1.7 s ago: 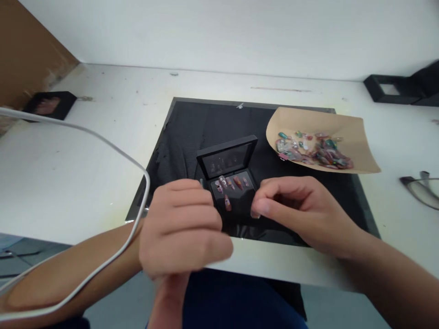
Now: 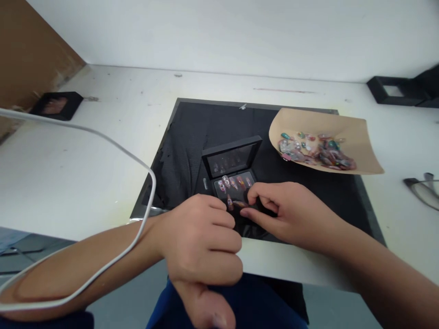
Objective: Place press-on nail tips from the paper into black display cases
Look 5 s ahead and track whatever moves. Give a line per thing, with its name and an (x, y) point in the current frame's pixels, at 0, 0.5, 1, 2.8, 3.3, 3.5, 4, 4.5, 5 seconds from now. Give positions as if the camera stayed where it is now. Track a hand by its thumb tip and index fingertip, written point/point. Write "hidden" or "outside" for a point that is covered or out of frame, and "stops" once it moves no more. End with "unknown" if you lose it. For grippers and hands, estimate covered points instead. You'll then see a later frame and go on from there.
orange patterned nail tip: (239, 205) (238, 199) (237, 194) (231, 202) stops
short pink nail tip: hidden hidden hidden hidden hidden hidden hidden (359, 121) (419, 131)
left hand: outside/(210, 270) (236, 266)/(225, 269) (239, 266)/(224, 263) (186, 193)/(193, 194) (181, 194)/(188, 190) unknown
right hand: (245, 211)/(253, 208) (239, 201)/(251, 206) (249, 204)/(244, 203) (335, 147)/(325, 141) (335, 146)/(323, 148) (357, 136)/(339, 135) (311, 153)/(303, 149) (365, 118)/(362, 128) (429, 116)/(402, 148)

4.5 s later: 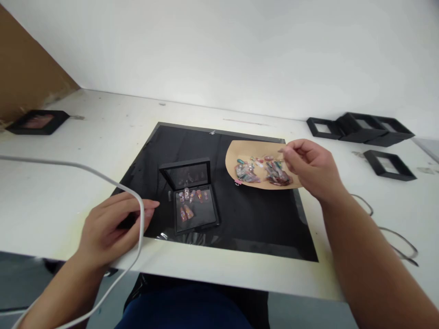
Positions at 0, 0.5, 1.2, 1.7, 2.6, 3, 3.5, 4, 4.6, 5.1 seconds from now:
short pink nail tip: (281, 151) (284, 160) (217, 207) (211, 209) (208, 207) (203, 206) (201, 214) (202, 217) (200, 211) (198, 206)
left hand: (147, 211)/(155, 206) (145, 215)/(153, 215) (157, 217)/(166, 214) (161, 222)/(171, 219) (172, 225)/(173, 221) (177, 227)/(174, 213) (178, 229)/(174, 216) (176, 228)/(175, 219) (174, 221)/(174, 218) (172, 218)/(173, 211)
right hand: (283, 149)/(285, 155) (283, 152)/(280, 170) (217, 199)/(226, 209) (210, 207)/(219, 211) (207, 208)/(209, 210) (204, 217)/(204, 213) (204, 218)/(199, 211) (197, 226)/(201, 216) (205, 216)/(197, 213) (205, 214)/(196, 211)

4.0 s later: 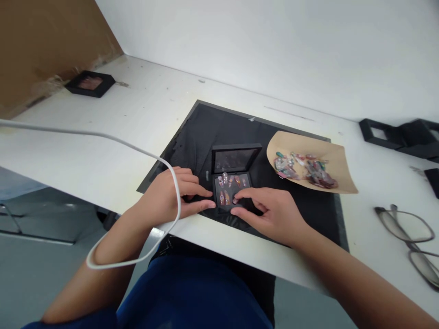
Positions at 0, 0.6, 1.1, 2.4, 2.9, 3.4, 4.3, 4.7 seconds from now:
short pink nail tip: (235, 200) (234, 194) stops
gold jeweled nail tip: hidden hidden hidden hidden (326, 178) outside (428, 138) (417, 151)
left hand: (215, 205)/(211, 197) (213, 198)/(211, 196) (210, 195)/(209, 189) (201, 194)/(198, 188) unknown
right hand: (235, 208)/(236, 199) (242, 200)/(232, 195) (242, 198)/(232, 194) (332, 182)/(323, 170) (330, 182)/(324, 180) outside/(423, 158) outside/(406, 154) (417, 142)/(408, 163)

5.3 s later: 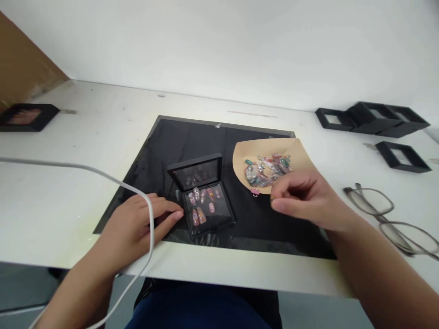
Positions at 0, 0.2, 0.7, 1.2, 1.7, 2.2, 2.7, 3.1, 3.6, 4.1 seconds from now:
gold jeweled nail tip: (272, 197) (236, 219) (225, 213) (222, 208) (220, 208) (214, 214) (224, 204) (221, 209) (220, 209) (217, 211)
right hand: (268, 201)/(279, 208) (238, 224)/(244, 231) (228, 220)/(237, 225) (223, 213)/(229, 209) (226, 211)/(227, 214) (221, 219)/(224, 222) (232, 210)/(237, 221) (231, 216)/(230, 220) (223, 214)/(229, 221) (226, 213)/(217, 205)

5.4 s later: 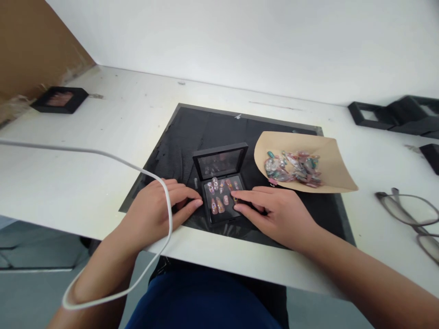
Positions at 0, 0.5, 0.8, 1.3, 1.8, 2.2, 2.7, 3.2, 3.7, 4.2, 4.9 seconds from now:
left hand: (200, 203)/(198, 200) (200, 202)/(199, 200) (199, 203)/(197, 199) (194, 199)/(181, 203) (194, 202)/(181, 205) (196, 205)/(183, 205) (196, 206)/(186, 203) (197, 206)/(187, 202) (196, 206)/(189, 202) stops
right hand: (239, 206)/(232, 196) (239, 208)/(231, 201) (241, 210)/(233, 195) (346, 242)/(306, 219) (312, 159)/(307, 154) (302, 168)/(291, 158) (314, 160)/(305, 157) (352, 141)/(354, 146) (322, 150)/(313, 147) (308, 160)/(304, 159) (363, 130)/(355, 140)

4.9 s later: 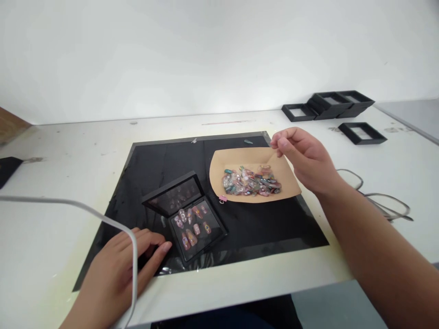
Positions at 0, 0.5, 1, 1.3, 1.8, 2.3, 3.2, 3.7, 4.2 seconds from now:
mauve nail tip: (273, 145) (264, 158) (234, 219) (219, 244) (218, 232) (217, 226) (214, 223) stops
left hand: (168, 247)/(164, 246) (168, 246)/(165, 247) (169, 243)/(165, 248) (169, 244)/(165, 247) (169, 243)/(165, 247) (169, 245)/(167, 246) (172, 244)/(166, 248) (141, 247)/(136, 249) (149, 218)/(143, 187)
right hand: (278, 138)/(279, 145) (268, 162)/(268, 161) (246, 219)/(230, 228) (234, 235)/(215, 251) (223, 227)/(206, 228) (216, 228)/(214, 225) (216, 228)/(206, 209) (217, 225)/(209, 196) (216, 234)/(222, 219)

